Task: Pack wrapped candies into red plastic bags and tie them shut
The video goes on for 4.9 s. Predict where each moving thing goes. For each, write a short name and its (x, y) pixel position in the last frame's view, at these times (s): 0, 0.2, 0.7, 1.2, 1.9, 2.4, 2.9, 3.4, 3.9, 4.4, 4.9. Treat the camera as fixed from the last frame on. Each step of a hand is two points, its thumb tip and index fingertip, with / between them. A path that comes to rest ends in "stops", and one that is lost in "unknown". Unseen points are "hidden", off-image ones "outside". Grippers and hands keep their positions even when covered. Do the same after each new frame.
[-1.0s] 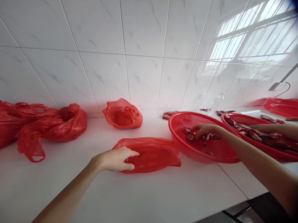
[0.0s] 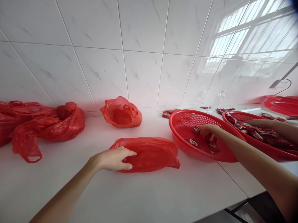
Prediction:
red plastic bag: (146, 155) (146, 155) (146, 155) (146, 155) (146, 155) (143, 158) (140, 158) (134, 150) (133, 150) (138, 147) (127, 145)
handful of wrapped candies: (195, 133) (195, 133) (192, 132) (188, 128) (178, 120) (139, 143) (139, 150) (140, 151) (140, 150) (143, 148) hidden
left hand: (131, 167)/(136, 155) (132, 167)/(136, 155) (131, 167)/(136, 155) (131, 168)/(136, 155) (132, 159)/(138, 150) (122, 159)/(124, 151) (116, 157)/(123, 152) (111, 152)/(125, 134) (112, 151)/(124, 133) (111, 144)/(120, 125) (94, 125)/(99, 121)

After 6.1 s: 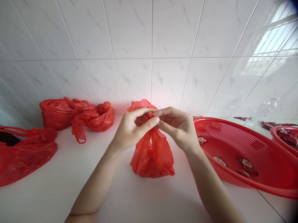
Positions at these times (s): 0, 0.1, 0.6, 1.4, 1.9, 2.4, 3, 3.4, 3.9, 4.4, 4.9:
red plastic bag: (152, 153) (152, 153) (149, 137) (154, 147) (155, 146) (158, 144) (157, 146) (157, 147) (157, 147) (157, 145) (155, 143)
left hand: (159, 119)/(160, 113) (157, 115)/(158, 115) (139, 109)/(134, 96) (153, 118)/(156, 112) (147, 116)/(147, 113) (154, 128)/(157, 128) (158, 117)/(166, 120) (160, 132)/(164, 127) (161, 130)/(158, 133) (159, 127)/(162, 121) (146, 119)/(148, 117)
right hand: (157, 122)/(156, 115) (157, 123)/(156, 112) (165, 107)/(164, 116) (147, 133)/(155, 136) (154, 116)/(154, 129) (157, 116)/(153, 120) (157, 118)/(161, 128) (158, 116)/(159, 126) (156, 118)/(159, 128) (158, 119)/(157, 127) unknown

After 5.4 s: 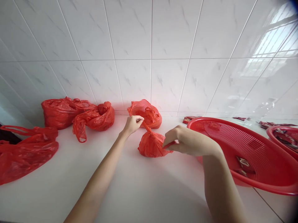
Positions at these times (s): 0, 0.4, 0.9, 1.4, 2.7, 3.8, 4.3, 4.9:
red plastic bag: (153, 144) (154, 149) (155, 154) (141, 171) (30, 151) (50, 142) stops
red plastic bag: hidden hidden hidden hidden hidden (142, 110) (138, 102) (147, 117)
left hand: (143, 121)/(144, 120) (158, 125)/(164, 115) (165, 140)/(168, 136) (146, 145)/(145, 148) (74, 118)/(61, 111) (137, 104)/(137, 107) (129, 105)/(132, 105) unknown
right hand: (166, 147)/(171, 155) (159, 123)/(155, 127) (164, 117)/(159, 118) (162, 123)/(157, 124) (181, 113)/(177, 113) (154, 129)/(145, 120) (152, 141)/(148, 125) (165, 110)/(156, 116)

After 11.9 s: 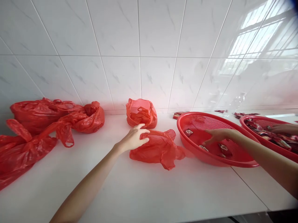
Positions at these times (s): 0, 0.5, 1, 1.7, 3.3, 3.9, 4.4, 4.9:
handful of wrapped candies: (217, 149) (203, 143) (194, 140) (194, 142) hidden (203, 140) (193, 137) (182, 135)
left hand: (149, 139)/(150, 133) (148, 140)/(148, 134) (148, 140)/(149, 135) (148, 142)/(149, 137) (148, 142)/(149, 137) (146, 142)/(147, 136) (145, 144)/(146, 137) (144, 144)/(145, 137)

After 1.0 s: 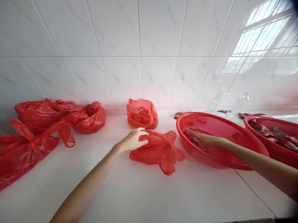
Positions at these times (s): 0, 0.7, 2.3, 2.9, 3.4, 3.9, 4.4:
handful of wrapped candies: (196, 141) (195, 143) hidden (204, 141) (194, 139) (182, 136) (168, 133)
left hand: (148, 141)/(149, 135) (148, 143)/(149, 137) (148, 143)/(149, 137) (146, 143)/(147, 136) (145, 145)/(146, 137) (144, 145)/(145, 138) (141, 148)/(144, 140)
right hand: (201, 151)/(186, 129) (194, 145)/(190, 142) unknown

